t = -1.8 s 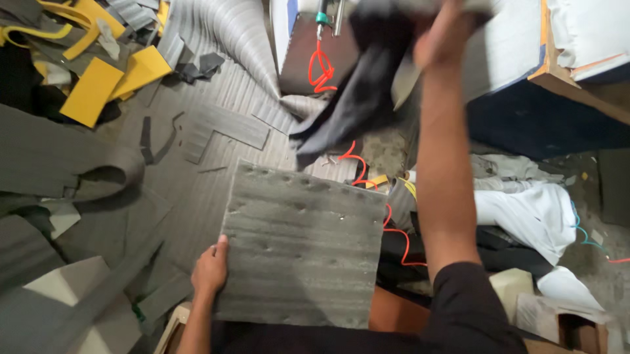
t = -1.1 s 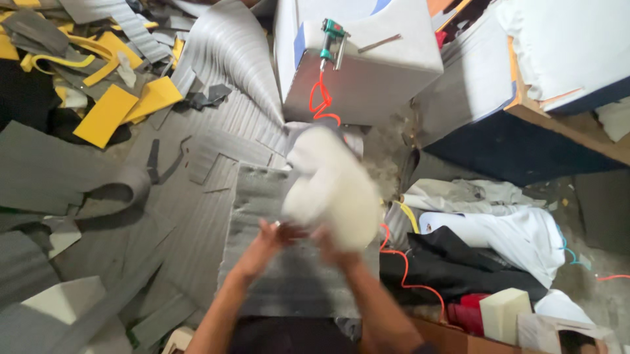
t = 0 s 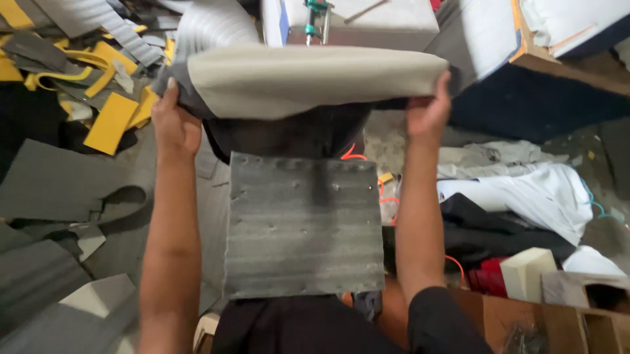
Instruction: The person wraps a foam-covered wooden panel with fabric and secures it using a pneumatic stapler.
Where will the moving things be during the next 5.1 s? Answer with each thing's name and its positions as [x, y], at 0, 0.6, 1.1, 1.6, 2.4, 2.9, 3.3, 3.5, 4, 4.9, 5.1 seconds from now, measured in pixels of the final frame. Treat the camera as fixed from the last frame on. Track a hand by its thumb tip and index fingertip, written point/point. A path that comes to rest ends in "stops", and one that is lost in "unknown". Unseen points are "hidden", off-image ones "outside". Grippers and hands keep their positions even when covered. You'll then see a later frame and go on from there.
cream and grey fabric cover: [310, 87] [303, 201] [308, 232] [301, 228] [303, 237] [303, 222] [303, 224] [294, 222] [298, 220] [241, 212] [225, 211]
foam-covered wooden panel frame: [303, 226] [303, 226] [303, 226] [303, 226] [308, 188] [293, 148] [299, 144] [312, 146] [320, 139] [193, 145] [180, 141]
left hand: [170, 78]/[180, 71] [215, 208]/[216, 217] [216, 272]/[217, 287] [221, 267]/[224, 273] [230, 183]/[241, 192] [230, 193]/[223, 203] [234, 193]/[232, 203] [238, 191]/[243, 201] [224, 179]/[232, 189] [142, 230]/[160, 225] [134, 237]/[148, 231]
right hand: [445, 78]/[431, 69] [393, 226]/[390, 224] [388, 291]/[381, 294] [381, 291]/[371, 284] [357, 176]/[342, 185] [361, 172]/[346, 180] [359, 173]/[343, 179] [362, 178]/[345, 181] [367, 176]/[352, 181] unknown

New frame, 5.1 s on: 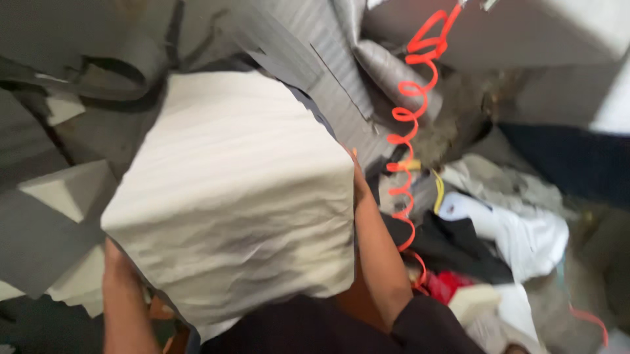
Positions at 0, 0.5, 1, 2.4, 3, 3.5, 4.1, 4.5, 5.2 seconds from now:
cream and grey fabric cover: [241, 197] [239, 182] [262, 204] [243, 176] [245, 174] [270, 164] [237, 78] [221, 47] [249, 23]
foam-covered wooden panel frame: [241, 211] [235, 192] [256, 208] [231, 178] [234, 174] [261, 161] [231, 75] [217, 47] [237, 29]
left hand: [120, 206]/[138, 194] [90, 171]/[95, 157] [364, 149]/[351, 127] [343, 76]/[317, 84] [338, 76]/[313, 92] [358, 108]/[369, 73] [363, 185]/[388, 160] [371, 168]/[405, 134] [350, 174]/[375, 137]

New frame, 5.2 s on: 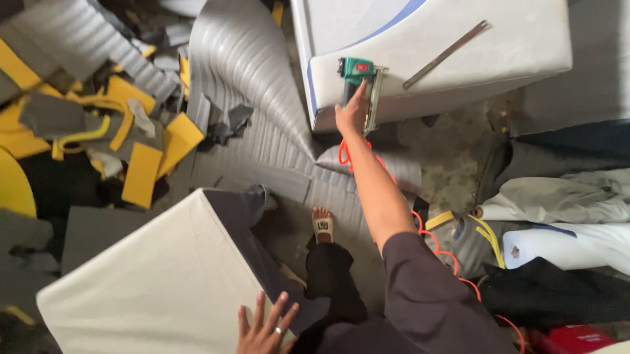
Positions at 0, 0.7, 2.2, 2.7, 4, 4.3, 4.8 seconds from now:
cream and grey fabric cover: [162, 285] [157, 317] [149, 314] [161, 304] [222, 338] [220, 326] [188, 349]
foam-covered wooden panel frame: [162, 285] [157, 317] [149, 314] [161, 304] [222, 338] [220, 326] [192, 351]
green pneumatic stapler with orange hose: [358, 87] [349, 313] [298, 337] [347, 339] outside stops
left hand: [297, 336]/[297, 305] [292, 316]/[290, 280] [273, 308]/[289, 280] [297, 306]/[294, 278] [174, 312]/[194, 317] [173, 310]/[190, 312] outside
right hand: [337, 105]/[366, 80] [340, 293]/[350, 283] [287, 321]/[293, 311] [337, 321]/[345, 314] [145, 307]/[142, 294] [102, 305]/[124, 300] [81, 307]/[106, 310]

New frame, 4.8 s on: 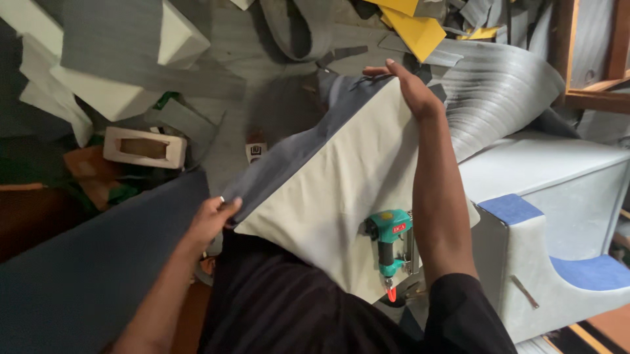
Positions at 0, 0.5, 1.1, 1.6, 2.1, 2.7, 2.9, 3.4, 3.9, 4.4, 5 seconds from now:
cream and grey fabric cover: [340, 182] [333, 178] [341, 180] [346, 191] [342, 184] [351, 192] [348, 186] [341, 190] [353, 172] [389, 158] [388, 168]
foam-covered wooden panel frame: [340, 187] [333, 183] [341, 185] [346, 196] [341, 189] [350, 197] [348, 191] [341, 195] [354, 177] [389, 163] [388, 168]
green pneumatic stapler with orange hose: [391, 239] [391, 239] [391, 239] [391, 239] [391, 239] [391, 239] [391, 239] [391, 239] [391, 239] [429, 216] [410, 235]
left hand: [245, 210]/[239, 218] [228, 191]/[242, 189] [240, 189]/[243, 216] [251, 206]/[243, 185] [245, 220]/[238, 194] [234, 215]/[247, 237] [254, 228]/[232, 209] [253, 223]/[229, 210] [248, 204]/[243, 186] [283, 152]/[286, 171] [292, 153]/[296, 142]
right hand: [388, 61]/[364, 74] [389, 55]/[366, 68] [393, 63]/[370, 73] [387, 66]/[378, 70] [369, 70]/[354, 81] [361, 78]/[364, 87] [356, 77]/[357, 87] [349, 78]/[351, 84] [447, 56]/[442, 46] [405, 230]/[443, 215] [397, 229]/[407, 219]

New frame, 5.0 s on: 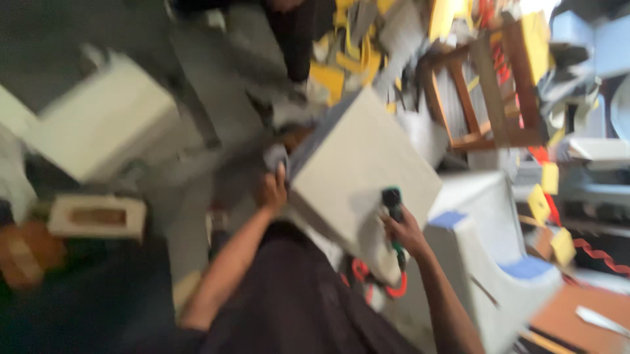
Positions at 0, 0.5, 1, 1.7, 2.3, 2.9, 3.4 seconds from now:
cream and grey fabric cover: [362, 172] [366, 175] [366, 180] [357, 174] [333, 188] stops
foam-covered wooden panel frame: [362, 172] [367, 175] [367, 179] [356, 174] [330, 188] [334, 179] [334, 179]
green pneumatic stapler with orange hose: [394, 211] [302, 233] [293, 234] [361, 263] [454, 271] [425, 204] hidden
left hand: [284, 171]/[283, 168] [290, 172]/[283, 187] [288, 174]/[277, 189] [271, 169]/[263, 192] [229, 192]/[227, 190] [409, 237]/[388, 212] [306, 233]/[299, 223]
right hand: [382, 215]/[385, 210] [298, 260]/[306, 222] [291, 257]/[302, 229] [358, 288]/[368, 254] [451, 286]/[457, 286] [444, 212]/[415, 189] [349, 220]/[333, 199]

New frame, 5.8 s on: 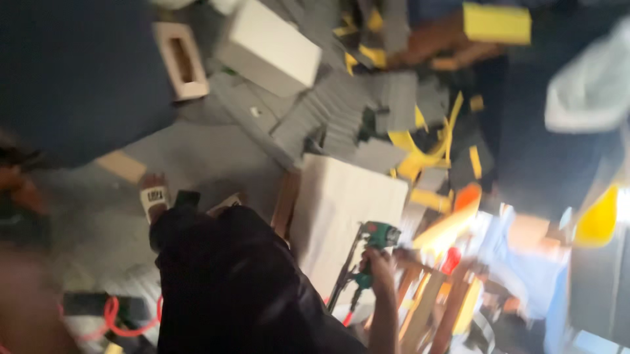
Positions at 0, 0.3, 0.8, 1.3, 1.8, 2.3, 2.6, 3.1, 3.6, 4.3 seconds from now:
cream and grey fabric cover: [345, 216] [345, 216] [345, 216] [345, 216] [345, 216] [329, 229] [320, 225] [322, 230] [341, 229] [345, 232]
foam-covered wooden panel frame: [340, 221] [340, 221] [340, 221] [340, 221] [340, 221] [324, 230] [315, 226] [315, 232] [334, 229] [339, 233]
green pneumatic stapler with orange hose: [369, 256] [490, 304] outside outside [477, 309] [408, 268] [429, 266] [429, 266] [429, 266] [405, 273]
strip of staples: hidden [365, 206] [485, 282] hidden hidden hidden hidden hidden hidden hidden
left hand: [53, 222]/[17, 207] [368, 207]/[366, 195] [487, 302]/[483, 284] [411, 308]/[421, 287] [379, 223]/[381, 219] [326, 155]/[308, 155] [309, 147]/[299, 152] [299, 150]/[285, 154] [306, 150]/[313, 155] [333, 157]/[318, 166]
right hand: [370, 249]/[371, 251] [458, 310]/[453, 293] outside/[475, 339] outside [448, 328]/[429, 307] [371, 278]/[394, 275] [410, 243]/[411, 240] [402, 180]/[397, 180] [344, 159]/[343, 154] [380, 280]/[384, 279]

